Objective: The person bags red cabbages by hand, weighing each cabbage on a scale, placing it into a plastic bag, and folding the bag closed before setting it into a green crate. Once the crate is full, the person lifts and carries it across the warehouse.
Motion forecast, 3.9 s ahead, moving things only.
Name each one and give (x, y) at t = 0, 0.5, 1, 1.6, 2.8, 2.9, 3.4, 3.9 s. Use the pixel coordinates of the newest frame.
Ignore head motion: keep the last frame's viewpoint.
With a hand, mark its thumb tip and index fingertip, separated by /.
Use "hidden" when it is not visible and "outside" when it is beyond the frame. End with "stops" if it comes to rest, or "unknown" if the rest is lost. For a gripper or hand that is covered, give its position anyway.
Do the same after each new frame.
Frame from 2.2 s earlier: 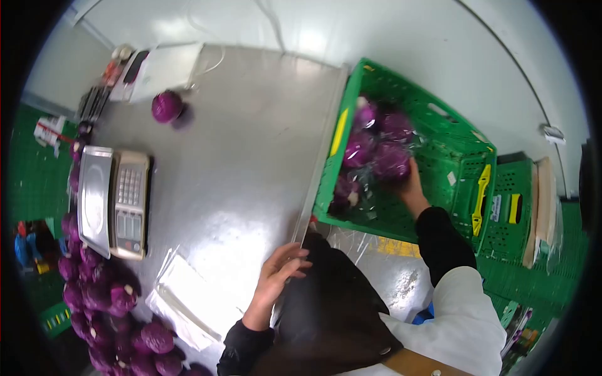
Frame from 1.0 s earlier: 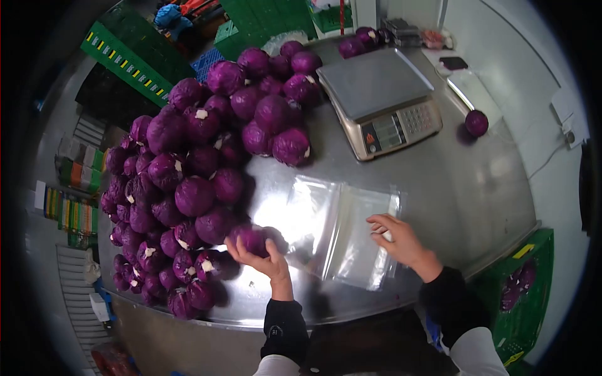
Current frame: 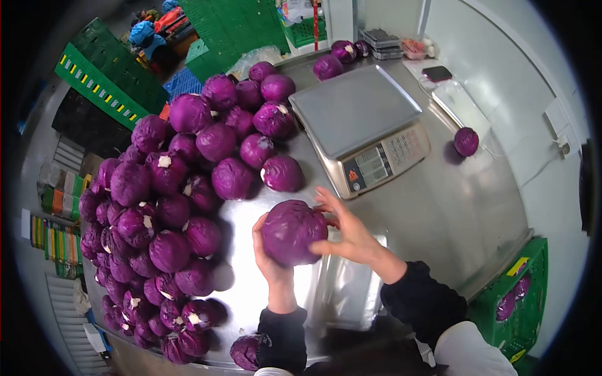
red cabbage: (293, 232) (449, 284) (420, 316) (398, 307) (455, 261) stops
clear plastic bag: (355, 285) (354, 278) (357, 280) (389, 283) (463, 283) (460, 285) (458, 299) (454, 305)
left hand: (253, 232)/(269, 215) (378, 291)/(367, 289) (357, 289)/(358, 288) (396, 322)/(398, 318) (442, 297)/(437, 281) (427, 294)/(415, 295) (423, 317)/(427, 320) (427, 321)/(426, 326)
right hand: (310, 253)/(317, 195) (474, 294)/(454, 270) (443, 318)/(420, 297) (410, 306)/(402, 293) (474, 298)/(475, 291) (476, 304)/(474, 300) (424, 334)/(430, 328) (447, 364)/(452, 354)

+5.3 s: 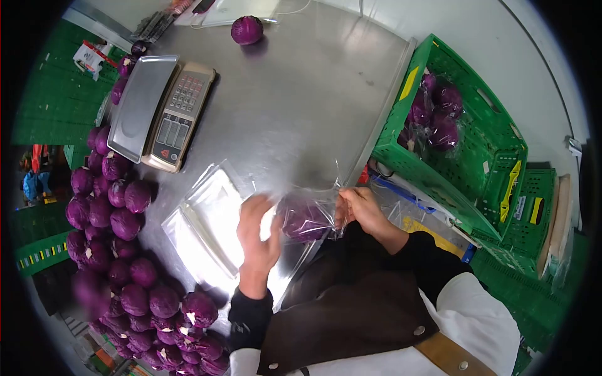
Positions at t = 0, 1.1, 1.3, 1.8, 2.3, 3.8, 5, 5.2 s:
red cabbage: (305, 216) (470, 168) (464, 169) hidden hidden hidden hidden hidden
red cabbage with white stem: (198, 309) (198, 309) (198, 309) (198, 309) (199, 311) (193, 300) (234, 257) (252, 261)
small red cabbage: (138, 196) (138, 196) (138, 196) (138, 196) (134, 200) (126, 113) stops
clear plastic bag: (307, 212) (470, 164) (464, 167) hidden hidden hidden hidden hidden
left hand: (270, 216)/(260, 202) (436, 171)/(426, 146) (414, 193)/(412, 190) (174, 259)/(164, 257) (209, 309)/(187, 319) (198, 334)/(182, 320) (204, 234)/(212, 228) (209, 231)/(209, 227)
right hand: (344, 191)/(338, 205) (484, 172)/(474, 147) (476, 165)/(466, 158) (453, 128)/(456, 120) (138, 214)/(114, 202) (193, 295)/(184, 274) (233, 255)/(221, 240) (257, 260)/(230, 234)

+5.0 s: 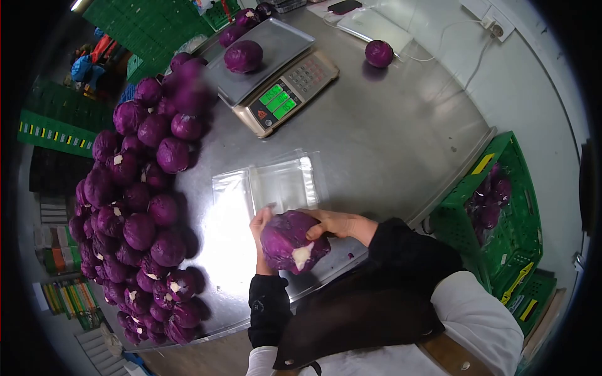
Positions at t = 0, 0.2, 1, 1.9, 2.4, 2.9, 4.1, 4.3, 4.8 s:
red cabbage with white stem: (294, 242) (321, 252) (326, 203) (336, 163) (336, 163) (336, 163) (351, 213) (355, 209) (358, 214)
clear plastic bag: (285, 188) (286, 195) (310, 192) (336, 187) (338, 196) (345, 201) (350, 215) (353, 211) (359, 214)
left hand: (267, 208)/(275, 206) (272, 207)/(271, 204) (340, 212)/(338, 204) (333, 222)/(320, 220) (313, 243)/(322, 243) (303, 245)/(310, 244) (298, 213)/(310, 222) (305, 228)/(305, 220) (360, 234)/(353, 191)
right hand: (311, 239)/(290, 221) (347, 251)/(308, 219) (350, 203)/(347, 198) (353, 220)/(340, 210) (328, 257)/(328, 249) (486, 260)/(488, 255) (378, 195)/(381, 211) (384, 196)/(387, 213) (358, 211)/(357, 193)

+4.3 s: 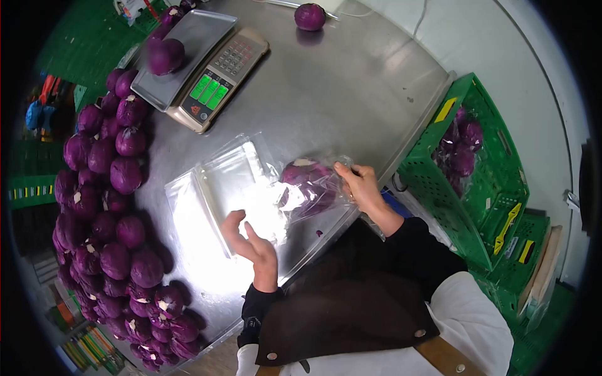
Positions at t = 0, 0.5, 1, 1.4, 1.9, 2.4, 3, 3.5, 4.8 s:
red cabbage with white stem: (308, 185) (309, 190) (346, 181) (489, 169) (477, 174) (483, 158) (485, 166) stops
small red cabbage: (166, 56) (166, 56) (166, 56) (166, 56) (166, 56) (158, 63) (303, 181) (288, 204) (293, 135)
clear plastic bag: (306, 188) (306, 191) (335, 180) (487, 169) (476, 175) (483, 160) (485, 166) stops
clear plastic bag: (235, 188) (235, 188) (235, 188) (235, 188) (235, 188) (235, 188) (241, 190) (238, 193) (293, 155)
left hand: (255, 219)/(254, 210) (318, 211)/(299, 167) (322, 161)/(331, 159) (472, 175)/(461, 150) (258, 95)/(249, 94) (163, 57)/(142, 62) (258, 190)/(253, 201) (240, 205)/(239, 210) (261, 190)/(237, 176)
right hand: (336, 164)/(343, 182) (308, 187)/(304, 168) (393, 196)/(394, 152) (511, 184)/(499, 171) (487, 176)/(477, 168) (487, 139)/(491, 131) (315, 170)/(295, 163) (297, 204)/(273, 184) (308, 183)/(295, 167)

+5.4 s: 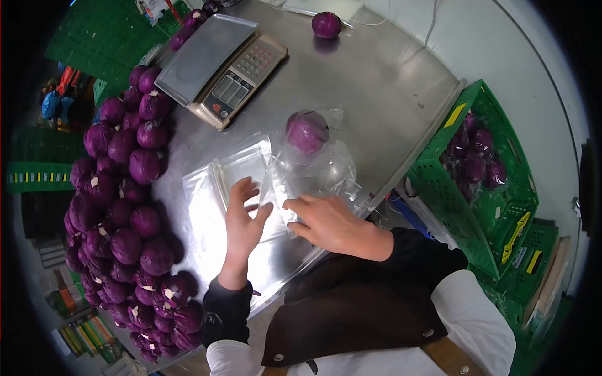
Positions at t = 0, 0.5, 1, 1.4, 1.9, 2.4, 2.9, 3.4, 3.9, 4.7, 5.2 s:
small red cabbage: (307, 132) (307, 132) (307, 132) (307, 132) (335, 188) (333, 188) (468, 176) hidden hidden hidden hidden
red cabbage with white stem: hidden hidden hidden hidden hidden hidden hidden (153, 247) (142, 260) (125, 254) (328, 180)
clear plastic bag: (310, 167) (315, 179) (310, 178) (314, 178) (332, 189) (340, 186) (478, 175) hidden hidden hidden hidden
left hand: (263, 200)/(257, 189) (269, 216)/(269, 203) (262, 216)/(260, 197) (277, 202)/(271, 182) (279, 202)/(270, 195) (342, 204)/(336, 165) (457, 170)/(451, 159) (370, 180)/(368, 174) (123, 257)/(122, 264) (122, 281)/(118, 264) (166, 185)/(148, 172)
right hand: (295, 224)/(289, 206) (286, 235)/(286, 228) (433, 240)/(432, 232) (349, 180)/(345, 166) (378, 177)/(378, 195) (334, 185)/(328, 165) (472, 200)/(464, 172) (488, 197)/(481, 191) (483, 138)/(486, 130) (138, 238)/(136, 225) (353, 164)/(328, 165)

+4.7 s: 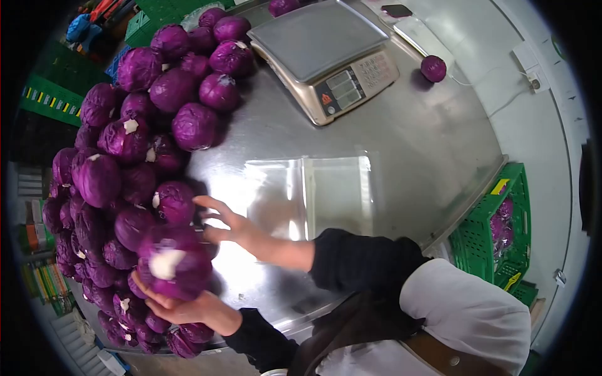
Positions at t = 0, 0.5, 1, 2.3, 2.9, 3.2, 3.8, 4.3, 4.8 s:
red cabbage with white stem: (175, 262) (422, 217) (425, 231) (356, 252) (413, 188) stops
clear plastic bag: (339, 196) (339, 196) (343, 202) (364, 195) (456, 199) (457, 200) (433, 219) (418, 228) (425, 230)
left hand: (150, 296)/(142, 265) (245, 168)/(229, 141) (368, 217)/(355, 218) (342, 229)/(347, 231) (429, 227)/(427, 225) (438, 239)/(434, 216) (397, 251)/(402, 251) (390, 266)/(387, 260) (385, 253)/(412, 247)
right hand: (209, 243)/(193, 215) (450, 210)/(423, 203) (454, 231)/(432, 219) (405, 249)/(370, 231) (477, 195)/(483, 181) (454, 233)/(460, 222) (412, 269)/(416, 263) (430, 310)/(431, 307) (426, 266)/(435, 259)

